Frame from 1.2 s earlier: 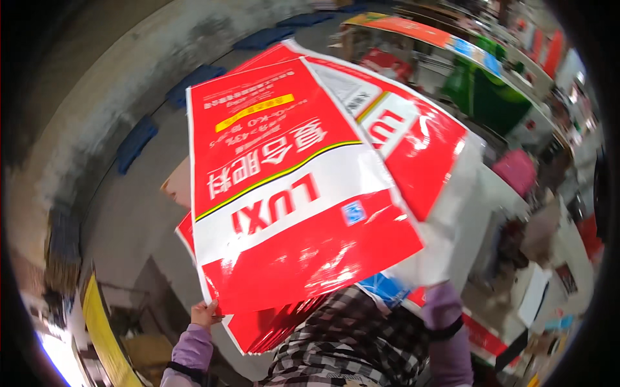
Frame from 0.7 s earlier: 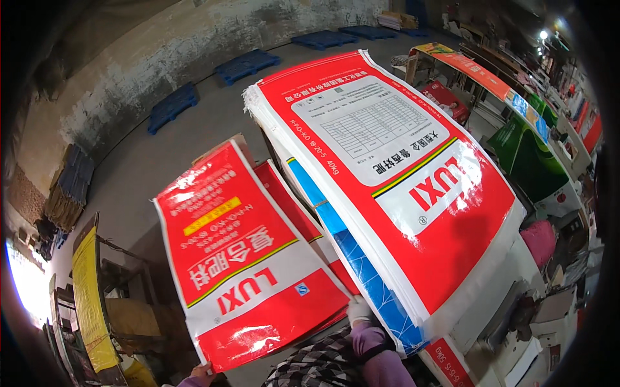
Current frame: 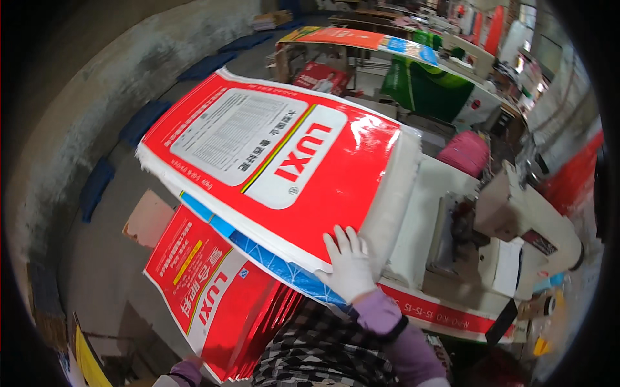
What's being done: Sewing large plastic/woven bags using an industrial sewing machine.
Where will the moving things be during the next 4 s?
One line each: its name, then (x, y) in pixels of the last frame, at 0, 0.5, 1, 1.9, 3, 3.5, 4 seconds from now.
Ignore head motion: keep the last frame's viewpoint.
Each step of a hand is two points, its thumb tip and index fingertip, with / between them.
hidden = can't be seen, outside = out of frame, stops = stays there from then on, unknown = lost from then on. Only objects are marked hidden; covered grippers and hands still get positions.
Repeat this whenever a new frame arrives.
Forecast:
red and white LUXI woven bag: (276, 155) (276, 155) (281, 152) (289, 177) (302, 177) (302, 176) (312, 175)
left hand: (199, 356)/(191, 349) (226, 238)/(230, 232) (238, 215)/(236, 225) (232, 238)/(231, 232) (382, 291)/(378, 288) (363, 278)/(366, 274) (360, 283)/(358, 283)
right hand: (321, 272)/(325, 239) (329, 260)/(329, 252) (329, 266)/(327, 243) (366, 292)/(368, 293) (408, 308)/(408, 306) (401, 287)/(407, 285) (359, 302)/(378, 283)

